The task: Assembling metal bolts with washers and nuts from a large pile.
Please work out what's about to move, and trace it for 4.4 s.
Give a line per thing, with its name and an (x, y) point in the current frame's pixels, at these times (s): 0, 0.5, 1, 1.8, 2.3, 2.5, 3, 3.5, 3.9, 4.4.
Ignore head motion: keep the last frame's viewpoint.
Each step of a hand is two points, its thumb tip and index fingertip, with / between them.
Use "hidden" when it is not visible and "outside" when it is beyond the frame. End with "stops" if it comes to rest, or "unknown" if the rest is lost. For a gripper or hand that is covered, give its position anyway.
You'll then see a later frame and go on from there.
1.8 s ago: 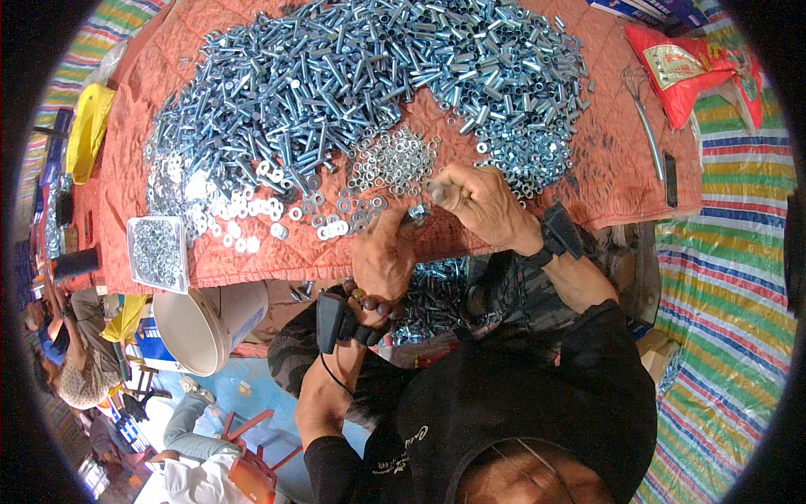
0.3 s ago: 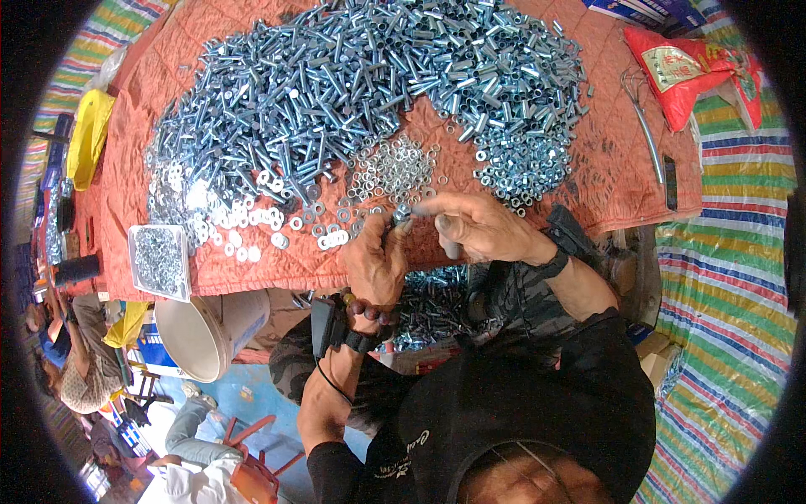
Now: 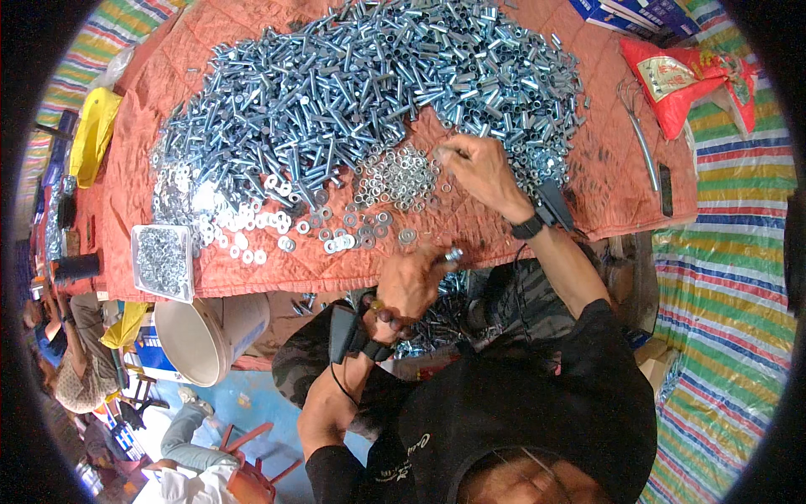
steel bolt: hidden hidden (394, 226) (424, 236) (430, 238) (436, 242) (430, 235) (429, 233) (436, 243) (433, 247)
steel sleeve: hidden hidden hidden hidden hidden hidden (480, 166) (444, 223) (450, 235) (440, 243)
left hand: (449, 264)/(443, 255) (440, 267)/(435, 253) (407, 234)/(414, 245) (433, 245)/(427, 261) (440, 249)/(432, 264) (445, 253)/(433, 261) (435, 245)/(421, 248) (425, 241)/(420, 240) (431, 248)/(430, 231) (431, 253)/(429, 235)
right hand: (441, 154)/(442, 151) (422, 131)/(438, 138) (432, 196)/(425, 183) (458, 146)/(455, 135) (488, 166)/(487, 155) (504, 159)/(502, 150) (480, 176)/(479, 164) (456, 226)/(451, 211) (455, 242)/(452, 223) (442, 250)/(443, 242)

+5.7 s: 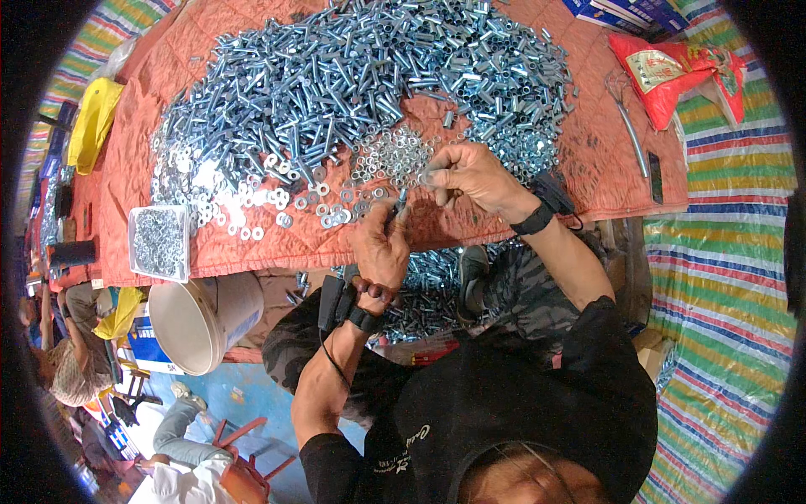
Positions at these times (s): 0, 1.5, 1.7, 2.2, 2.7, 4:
steel hex nut: hidden hidden hidden (424, 195) (420, 196) (398, 194)
left hand: (402, 211)/(398, 205) (415, 211)/(409, 214) (414, 212)/(409, 212) (417, 218)/(413, 214) (408, 218)/(410, 208) (400, 210)/(394, 212)
right hand: (431, 179)/(429, 177) (444, 160)/(447, 159) (424, 179)/(426, 178) (429, 205)/(427, 192) (437, 185)/(439, 193) (427, 224)/(415, 208)

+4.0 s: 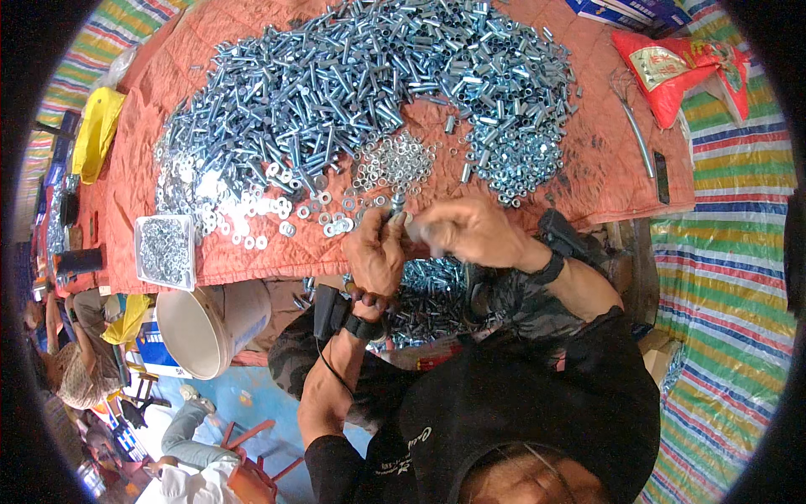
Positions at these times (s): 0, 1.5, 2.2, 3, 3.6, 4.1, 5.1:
steel bolt: hidden (454, 213) (398, 178) (393, 179) (403, 176) (383, 200) (382, 222)
steel sleeve: hidden hidden (445, 109) (409, 148) (407, 158) (388, 185) hidden
left hand: (400, 216)/(394, 217) (430, 236)/(428, 216) (396, 194)/(395, 200) (392, 198)/(390, 198) (396, 199)/(396, 200) (378, 224)/(378, 212) (371, 222)/(383, 202)
right hand: (426, 232)/(414, 214) (454, 123)/(459, 102) (440, 121)/(441, 108) (409, 154)/(396, 133) (407, 160)/(397, 138) (394, 188)/(380, 166) (400, 228)/(375, 191)

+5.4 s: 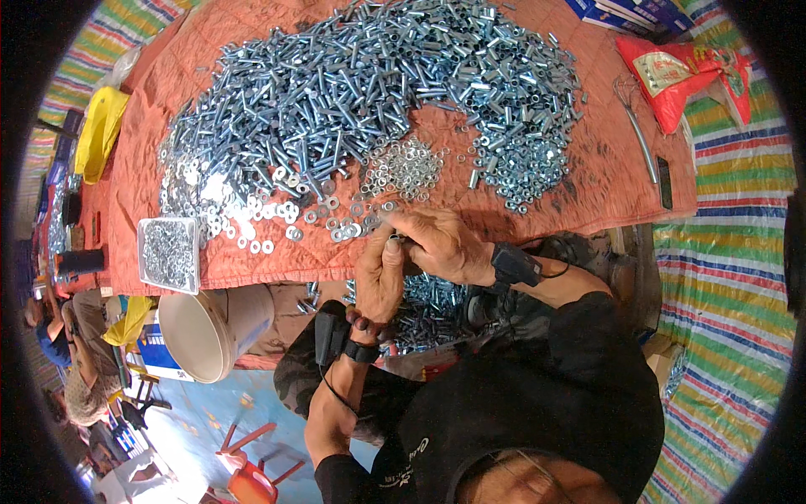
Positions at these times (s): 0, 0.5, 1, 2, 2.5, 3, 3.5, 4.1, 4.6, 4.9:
steel bolt: (397, 239) (377, 222) (389, 228) (347, 227) (340, 222) (350, 220) (368, 221) stops
left hand: (395, 240)/(399, 219) (373, 228)/(396, 222) (391, 238)/(396, 220) (343, 231)/(363, 215) (340, 227)/(353, 216) (349, 227)/(361, 219) (376, 230)/(371, 216) (369, 228)/(371, 216) (359, 226)/(371, 212) (365, 224)/(374, 211)
right hand: (406, 239)/(387, 213) (433, 187)/(433, 170) (460, 161)/(469, 157) (442, 204)/(440, 198) (430, 215)/(431, 203) (433, 205)/(433, 202) (451, 182)/(451, 182) (446, 193)/(445, 187) (447, 200)/(444, 195) (443, 212)/(443, 202)

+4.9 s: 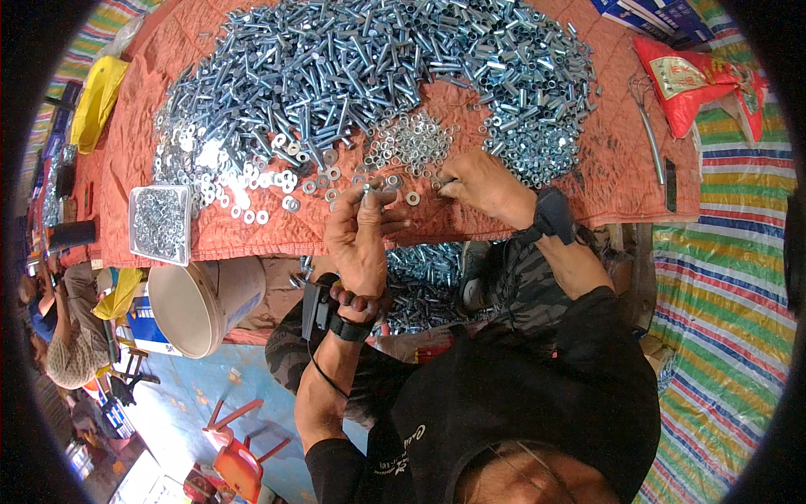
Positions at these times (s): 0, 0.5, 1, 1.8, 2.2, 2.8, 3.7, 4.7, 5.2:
steel bolt: (368, 189) (380, 189) (387, 192) (379, 194) (400, 199) (420, 200) (403, 189) (428, 192) (431, 194)
left hand: (368, 197)/(378, 184) (381, 198)/(389, 184) (390, 201)/(396, 190) (385, 198)/(390, 188) (409, 206)/(406, 197) (409, 219)/(415, 194) (410, 199)/(407, 193) (429, 203)/(424, 196) (433, 205)/(429, 199)
right hand: (447, 191)/(448, 181) (451, 191)/(444, 179) (453, 180)/(444, 175) (442, 197)/(436, 185) (447, 185)/(438, 179) (433, 195)/(425, 192) (504, 126)/(506, 121) (472, 177)/(464, 161) (474, 183)/(460, 169)

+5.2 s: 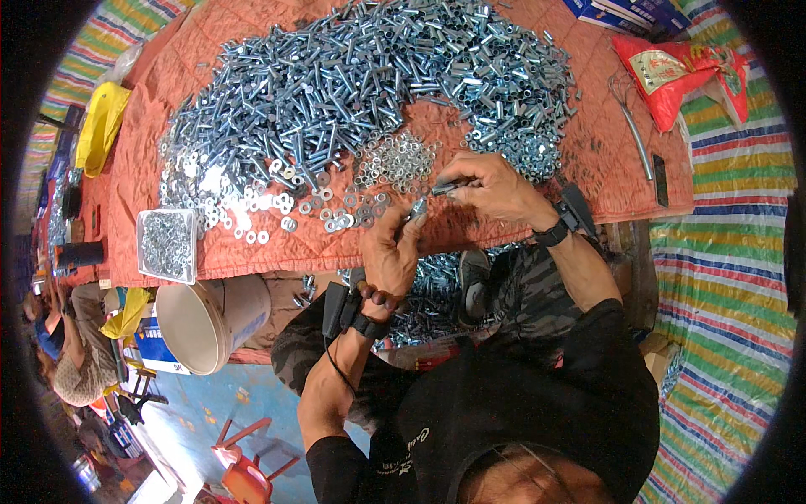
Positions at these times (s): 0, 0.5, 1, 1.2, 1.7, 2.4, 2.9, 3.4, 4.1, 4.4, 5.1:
steel bolt: (417, 208) (401, 205) (401, 204) (403, 204) (418, 212) (415, 207) (396, 203) (396, 201) hidden hidden hidden
steel hex nut: hidden hidden hidden (467, 150) (422, 205) (421, 199) (400, 196) (398, 196) hidden hidden hidden
left hand: (419, 218)/(415, 213) (405, 215)/(406, 211) (405, 214)/(408, 215) (407, 217)/(408, 215) (421, 222)/(415, 218) (406, 223)/(406, 212) (401, 213)/(397, 208) (400, 209)/(394, 206) (428, 299)/(427, 290) (424, 301)/(423, 291) (422, 238)/(415, 224)
right hand: (458, 194)/(443, 182) (489, 155)/(490, 150) (471, 161)/(472, 149) (466, 158)/(471, 150) (437, 215)/(424, 198) (427, 205)/(430, 197) (425, 242)/(420, 228) (424, 223)/(414, 202) (442, 191)/(446, 184) (402, 169)/(409, 165) (383, 135)/(393, 123)

